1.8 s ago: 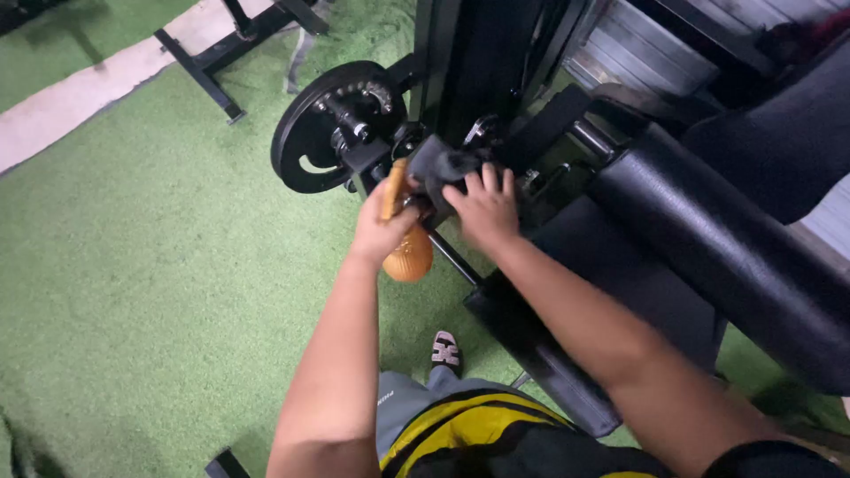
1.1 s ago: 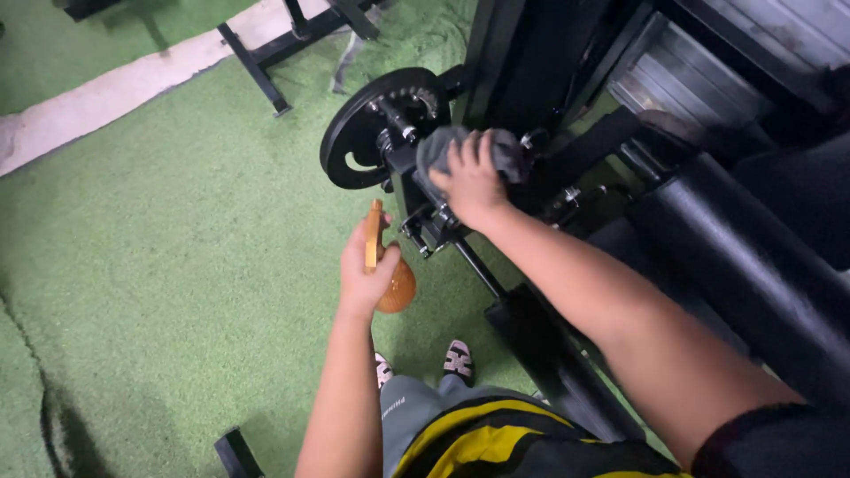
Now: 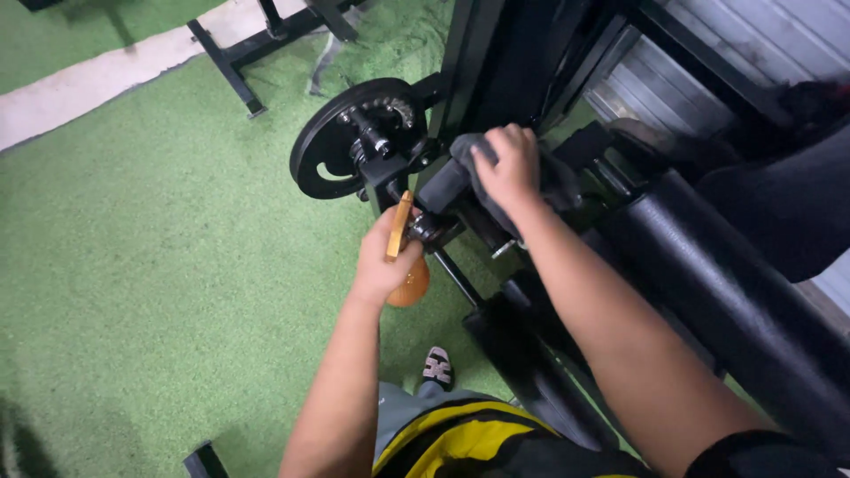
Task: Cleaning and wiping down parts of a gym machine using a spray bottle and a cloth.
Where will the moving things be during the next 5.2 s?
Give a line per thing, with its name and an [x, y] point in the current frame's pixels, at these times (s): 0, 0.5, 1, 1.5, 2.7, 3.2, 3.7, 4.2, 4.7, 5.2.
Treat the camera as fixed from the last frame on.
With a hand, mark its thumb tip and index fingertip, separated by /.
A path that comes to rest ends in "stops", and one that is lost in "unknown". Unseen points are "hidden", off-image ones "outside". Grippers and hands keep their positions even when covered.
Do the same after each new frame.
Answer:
orange spray bottle: [406, 270] [384, 275] [381, 252] [302, 203] [260, 124] [270, 50] [279, 66] [275, 85] [211, 133] [213, 144]
dark grey cloth: [489, 170] [498, 147] [553, 94] [500, 151] [332, 94] [382, 81] [408, 82] [337, 85] [309, 184] [366, 245]
left hand: [415, 245]/[414, 213] [391, 249]/[386, 217] [390, 224]/[386, 192] [318, 183]/[313, 144] [276, 103]/[286, 67] [292, 41]/[313, 14] [302, 68]/[321, 54] [299, 85]/[324, 65] [235, 130]/[262, 114] [242, 141]/[260, 124]
right hand: [475, 151]/[486, 140] [515, 141]/[528, 131] [609, 50]/[580, 48] [427, 174]/[436, 156] [338, 126]/[340, 89] [388, 96]/[397, 77] [409, 104]/[424, 94] [296, 111]/[312, 85] [270, 201]/[276, 189] [381, 255]/[400, 262]

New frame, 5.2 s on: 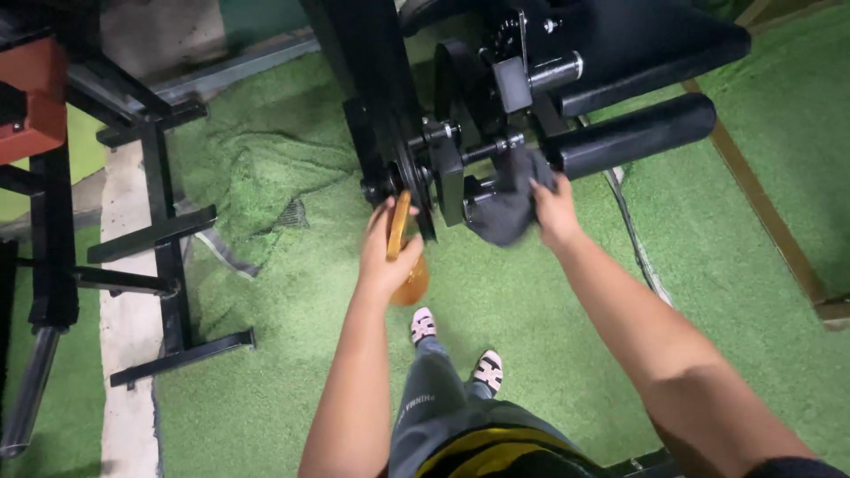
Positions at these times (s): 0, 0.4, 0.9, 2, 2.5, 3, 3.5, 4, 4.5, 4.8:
orange spray bottle: [408, 268] [397, 213] [378, 194] [376, 185] [374, 183] [376, 182] [433, 163] [495, 200] stops
dark grey cloth: [511, 199] [457, 157] [448, 169] [466, 164] [520, 157] [493, 172] [529, 168] [494, 181] [513, 211] [538, 151]
left hand: [417, 238]/[410, 211] [415, 185]/[409, 155] [396, 173]/[397, 151] [395, 169]/[398, 138] [396, 166]/[402, 136] [394, 169]/[395, 138] [445, 145]/[438, 105] [502, 182]/[495, 154] [498, 186]/[490, 163] [500, 177]/[490, 156]
right hand: [533, 182]/[542, 170] [431, 182]/[455, 147] [434, 191]/[439, 162] [457, 168]/[466, 151] [533, 155]/[536, 141] [480, 155]/[508, 122] [550, 149]/[545, 143] [511, 132]/[502, 141] [523, 200]/[514, 193] [541, 134]/[535, 132]

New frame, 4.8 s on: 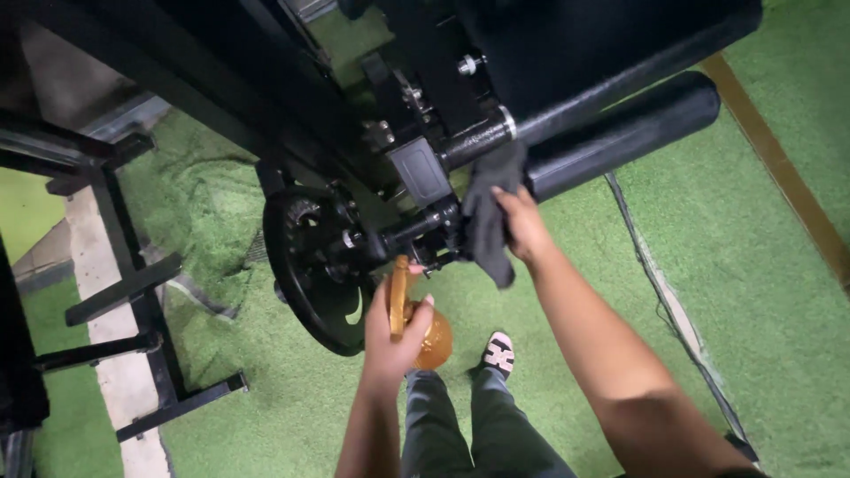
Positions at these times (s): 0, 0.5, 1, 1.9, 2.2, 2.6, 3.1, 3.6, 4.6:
orange spray bottle: [424, 331] [431, 334] [434, 339] [411, 407] [404, 425] [409, 427] [433, 358] [442, 337] [443, 330]
dark grey cloth: [493, 208] [483, 223] [466, 270] [452, 285] [417, 267] [414, 272] [424, 261] [442, 258] [469, 253]
left hand: [428, 301]/[414, 270] [436, 309]/[424, 280] [435, 311]/[417, 280] [413, 388]/[397, 359] [404, 406]/[386, 381] [413, 408]/[395, 381] [434, 343]/[418, 320] [439, 319]/[422, 298] [442, 314]/[424, 296]
right hand: [494, 190]/[488, 183] [477, 190]/[460, 198] [471, 240]/[466, 231] [465, 271]/[461, 260] [421, 262]/[420, 250] [414, 273]/[413, 245] [425, 268]/[417, 243] [456, 284]/[437, 261] [483, 258]/[473, 247]

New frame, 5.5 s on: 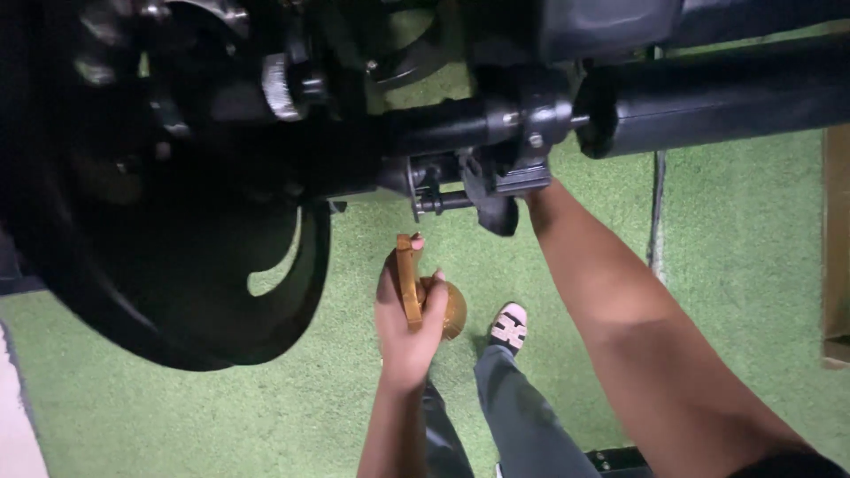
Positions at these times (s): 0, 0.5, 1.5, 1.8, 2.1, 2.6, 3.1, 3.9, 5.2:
orange spray bottle: [434, 300] [475, 286] [467, 247] [458, 254] [451, 257] [452, 260] [608, 213] [680, 162] [632, 184]
dark grey cloth: [490, 197] [512, 236] [568, 107] [543, 105] [523, 104] [545, 245] [703, 207] outside [799, 76]
left hand: [439, 280]/[416, 244] [477, 261]/[452, 227] [487, 234]/[468, 182] [491, 233]/[473, 187] [487, 234]/[468, 182] [500, 251]/[480, 195] [613, 208]/[614, 169] [709, 143]/[683, 123] [638, 148]/[645, 96]
right hand: [480, 149]/[467, 142] [518, 211]/[504, 201] [565, 120]/[570, 75] [474, 137]/[477, 109] [539, 139]/[531, 102] [552, 233]/[553, 212] [720, 218]/[714, 203] outside [763, 119]/[808, 76]

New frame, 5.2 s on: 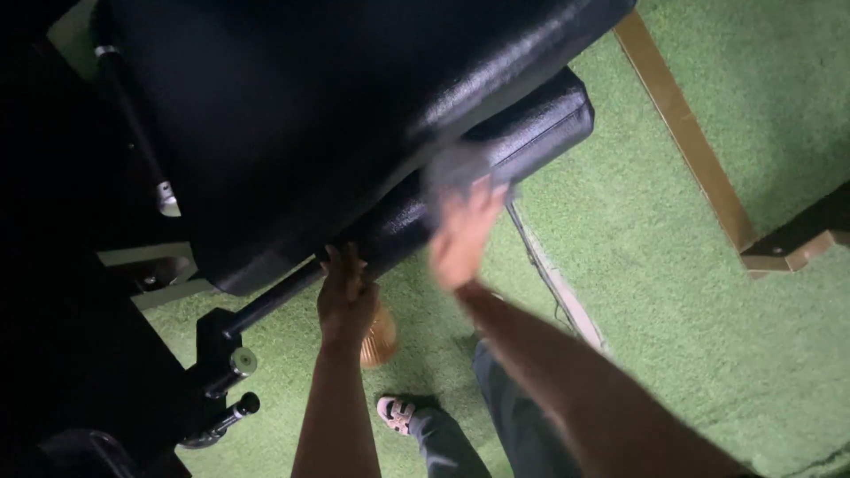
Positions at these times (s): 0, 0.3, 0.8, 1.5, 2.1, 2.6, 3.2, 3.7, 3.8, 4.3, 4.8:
orange spray bottle: [373, 328] [368, 331] [370, 335] [345, 305] [362, 327] [359, 332] [388, 302] [412, 264] [412, 258] [377, 263] [370, 317]
dark grey cloth: [456, 177] [410, 196] [539, 146] [535, 148] [417, 217] [434, 182] [573, 117] [581, 108] [578, 106] [524, 107] [417, 193]
left hand: [371, 284]/[348, 241] [363, 283]/[353, 237] [375, 289]/[360, 240] [355, 250]/[348, 235] [355, 312]/[326, 286] [362, 314]/[343, 288] [378, 255]/[352, 240] [433, 263]/[419, 224] [429, 256]/[417, 228] [384, 233]/[390, 206] [376, 291]/[374, 242]
right hand: [457, 216]/[452, 185] [421, 233]/[413, 202] [584, 135]/[576, 131] [582, 130]/[578, 133] [376, 244]/[376, 214] [424, 210]/[415, 190] [575, 81]/[614, 55] [583, 82]/[632, 67] [589, 75]/[632, 53] [508, 141]/[511, 99] [428, 239]/[415, 215]

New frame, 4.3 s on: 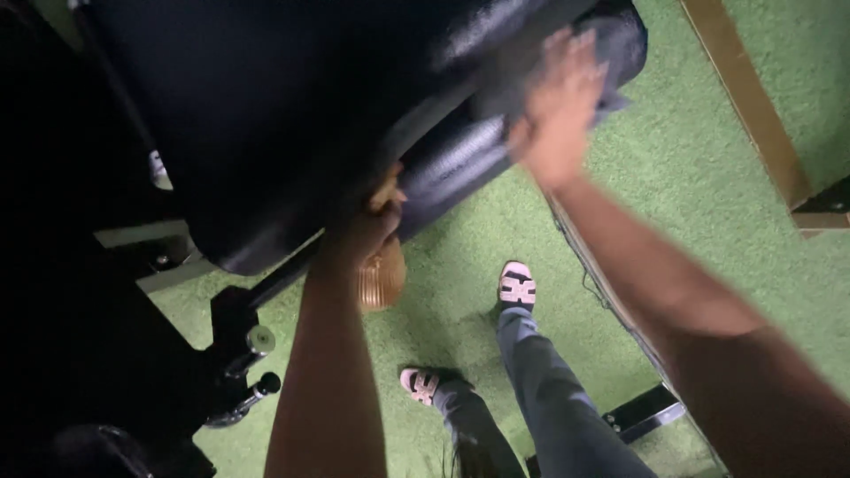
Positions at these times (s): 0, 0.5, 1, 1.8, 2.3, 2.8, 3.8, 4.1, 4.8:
orange spray bottle: [381, 263] [376, 323] [375, 333] [388, 330] [378, 330] [371, 329] [377, 305] [377, 309] [368, 282]
dark grey cloth: [545, 77] [423, 182] [578, 105] [571, 142] [452, 211] [601, 72] [428, 243] [477, 205] [521, 135]
left hand: [388, 230]/[393, 199] [381, 294]/[376, 241] [388, 291]/[388, 239] [406, 283]/[380, 224] [404, 272]/[396, 246] [381, 283]/[383, 231] [397, 263]/[380, 212] [395, 265]/[372, 214] [387, 247]/[360, 192]
right hand: [525, 118]/[529, 68] [437, 233]/[422, 206] [615, 91]/[632, 83] [612, 114]/[595, 107] [411, 252]/[429, 231] [588, 62]/[660, 22] [430, 217]/[413, 212] [494, 164]/[462, 163] [572, 110]/[502, 102]

